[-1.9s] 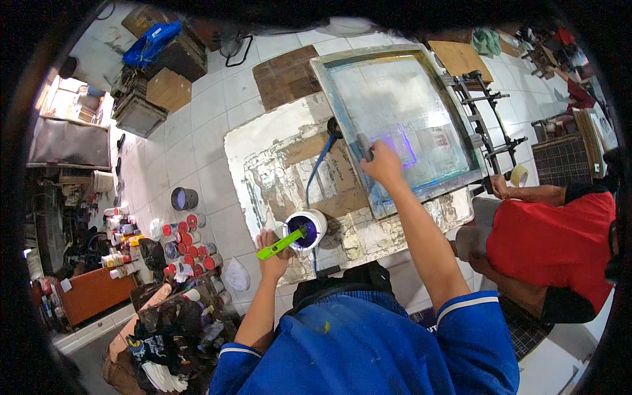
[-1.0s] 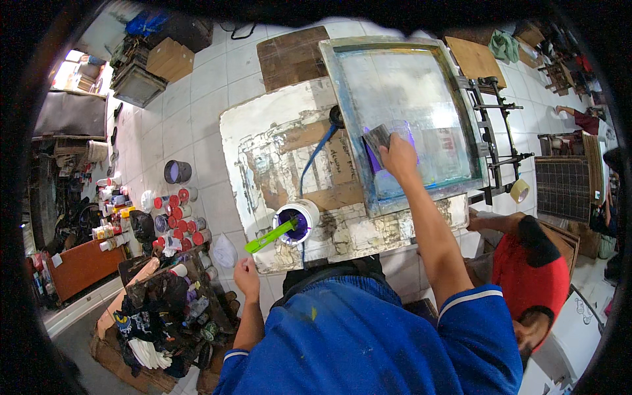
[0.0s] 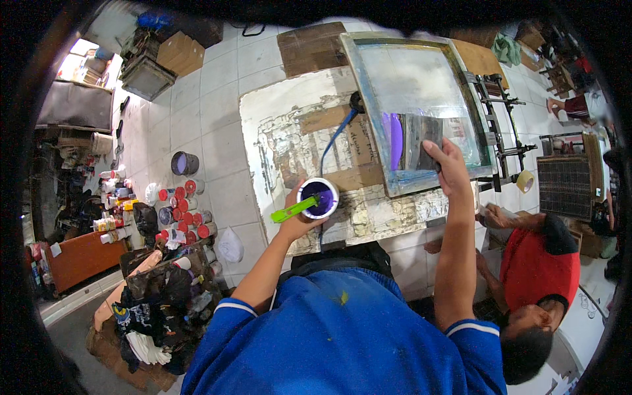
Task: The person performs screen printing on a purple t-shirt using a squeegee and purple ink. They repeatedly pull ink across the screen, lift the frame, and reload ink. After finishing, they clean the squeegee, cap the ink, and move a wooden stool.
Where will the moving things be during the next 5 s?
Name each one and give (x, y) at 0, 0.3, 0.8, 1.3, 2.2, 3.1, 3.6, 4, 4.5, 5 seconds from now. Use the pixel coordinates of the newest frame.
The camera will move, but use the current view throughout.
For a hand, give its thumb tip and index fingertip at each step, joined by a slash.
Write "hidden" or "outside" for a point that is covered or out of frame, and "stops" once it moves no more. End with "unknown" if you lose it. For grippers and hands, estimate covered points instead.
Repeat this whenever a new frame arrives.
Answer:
small squeegee: (417, 141) (378, 176) (378, 196) (384, 199) (371, 182) (369, 175) (361, 173) (352, 168) stops
white tub of purple ink: (317, 198) (331, 195) (346, 197) (354, 195) (348, 202) stops
green-handled spatula: (300, 206) (316, 204) (330, 207) (342, 208) (334, 214) (334, 214) (335, 213) (355, 218) (374, 220) (385, 237)
left hand: (326, 220)/(303, 183) (332, 217)/(320, 179) (348, 220)/(334, 182) (356, 215)/(342, 182) (366, 161)/(369, 141) (374, 175)/(386, 146) (371, 165)/(379, 151) (357, 157)/(362, 141) (350, 156)/(349, 140) (349, 156)/(349, 146)
right hand: (426, 142)/(423, 137) (385, 181)/(387, 165) (382, 205)/(389, 189) (389, 208)/(392, 195) (384, 187)/(379, 176) (380, 179)/(378, 158) (320, 234)/(324, 218) (354, 223)/(359, 217) (393, 219)/(396, 214) (413, 236)/(411, 229)

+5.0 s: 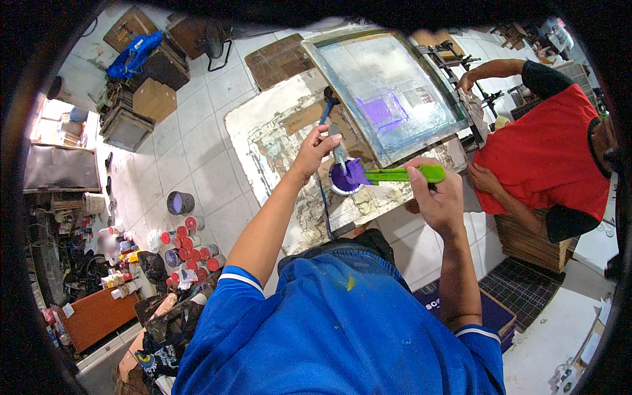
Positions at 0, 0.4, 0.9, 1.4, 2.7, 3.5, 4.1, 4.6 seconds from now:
small squeegee: (338, 147) (338, 147) (340, 151) (331, 141) (362, 152) (361, 155) (356, 139) (348, 148)
green-handled spatula: (387, 175) (391, 179) (372, 178) (349, 191) stops
left hand: (336, 137)/(333, 130) (338, 137)/(332, 129) (340, 139)/(336, 130) (329, 127)/(334, 120) (310, 122)/(313, 120) (321, 218)/(291, 207) stops
right hand: (411, 169)/(408, 166) (419, 175)/(416, 173) (381, 176)/(381, 171) (373, 204)/(363, 181) (374, 154)/(364, 141) (372, 154)/(363, 143) (363, 139)/(357, 132) (358, 147)/(355, 134)

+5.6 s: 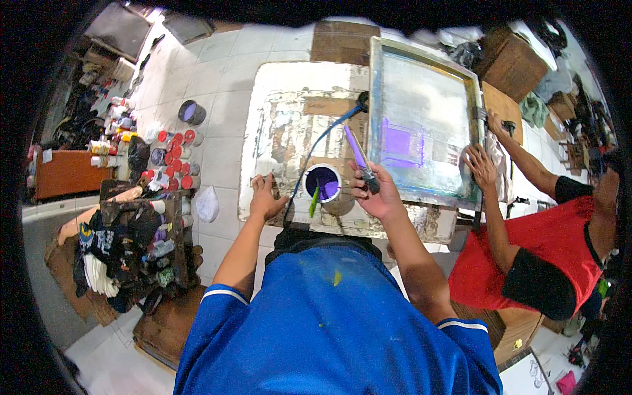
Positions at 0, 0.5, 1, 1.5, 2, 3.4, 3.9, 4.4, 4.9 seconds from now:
small squeegee: (361, 160) (444, 152) (436, 150) (392, 153) (395, 150) (419, 152) (389, 137) (411, 140) (417, 145)
left hand: (287, 199)/(268, 173) (283, 202)/(265, 174) (282, 203)/(264, 175) (281, 203)/(264, 176) (282, 203)/(263, 175) (279, 204)/(262, 175) (278, 205)/(261, 175) (275, 203)/(259, 173) (277, 166)/(267, 153)
right hand: (373, 161)/(356, 163) (449, 153)/(448, 156) (439, 150)/(447, 151) (396, 154)/(406, 155) (408, 149)/(403, 151) (419, 154)/(436, 145) (394, 138)/(407, 129) (421, 143)/(417, 141) (428, 148)/(422, 153)

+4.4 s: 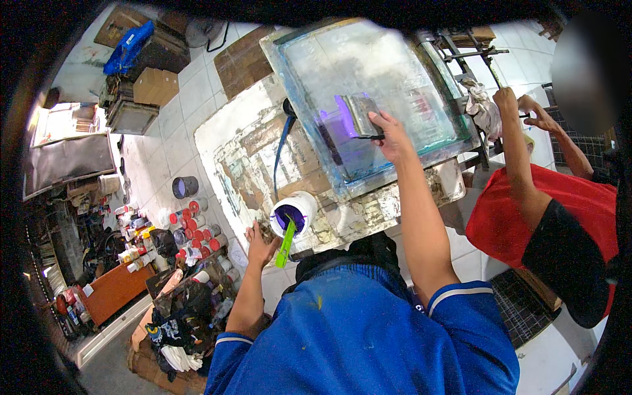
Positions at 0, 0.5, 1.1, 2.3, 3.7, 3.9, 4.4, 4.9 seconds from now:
small squeegee: (359, 116) (350, 133) (211, 236) (172, 254) (217, 229) stops
white tub of purple ink: (293, 215) (293, 215) hidden (274, 217) (245, 233) stops
green-handled spatula: (287, 239) (287, 239) hidden (267, 217) (207, 286) (205, 290) (205, 292) (210, 299)
left hand: (279, 240)/(253, 220) (256, 214)/(245, 205) (197, 212)/(210, 204) (153, 238)/(160, 233) (197, 217)/(203, 209) (199, 219)/(204, 210) stops
right hand: (370, 113)/(368, 111) (364, 129)/(361, 137) (219, 225)/(219, 220) (272, 236)/(282, 205) (237, 277)/(242, 269) (235, 282)/(238, 276) (233, 285)/(235, 279) (242, 299)/(242, 292)

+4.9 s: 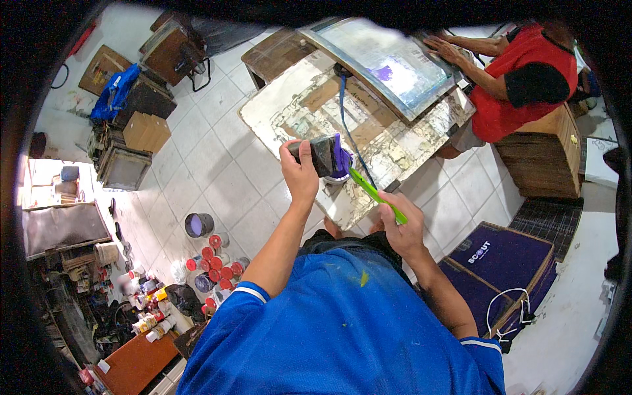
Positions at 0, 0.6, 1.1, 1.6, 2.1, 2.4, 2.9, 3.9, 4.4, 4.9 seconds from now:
small squeegee: (319, 156) (319, 156) (318, 159) (321, 158) (318, 156) (317, 154) (312, 157) (314, 163) (308, 161) (308, 162)
green-handled spatula: (365, 186) (375, 187) (372, 180) (359, 174) (367, 186) (371, 184) (382, 168) (355, 184) (364, 194) (384, 182)
left hand: (306, 140)/(300, 142) (308, 141)/(301, 144) (305, 149)/(299, 148) (309, 154)/(300, 151) (309, 149)/(299, 147) (307, 148)/(300, 148) (297, 151)/(293, 151) (296, 159)/(292, 158) (289, 157)/(287, 156) (290, 157)/(288, 155)
right hand: (382, 206)/(381, 194) (396, 214)/(396, 202) (392, 205)/(392, 194) (374, 198)/(373, 186) (389, 216)/(386, 202) (397, 218)/(394, 205) (411, 202)/(408, 190) (378, 217)/(376, 213) (396, 225)/(390, 222) (426, 202)/(419, 195)

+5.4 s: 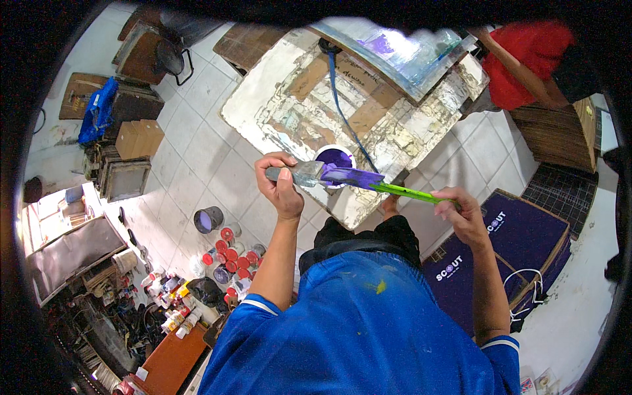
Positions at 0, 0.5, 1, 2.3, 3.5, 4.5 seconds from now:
small squeegee: (299, 174) (299, 173) (295, 174) (303, 161) (308, 143) (312, 153)
green-handled spatula: (385, 188) (380, 177) (381, 191) (398, 180) (385, 180) (399, 162)
left hand: (284, 171)/(279, 162) (283, 169)/(277, 162) (279, 169)/(274, 166) (285, 149)/(281, 148) (287, 117)/(287, 120) (298, 120)/(296, 122)
right hand: (443, 209)/(433, 196) (427, 199)/(417, 186) (430, 225)/(422, 208) (447, 201)/(440, 190) (426, 198)/(419, 190) (452, 188)/(443, 176)

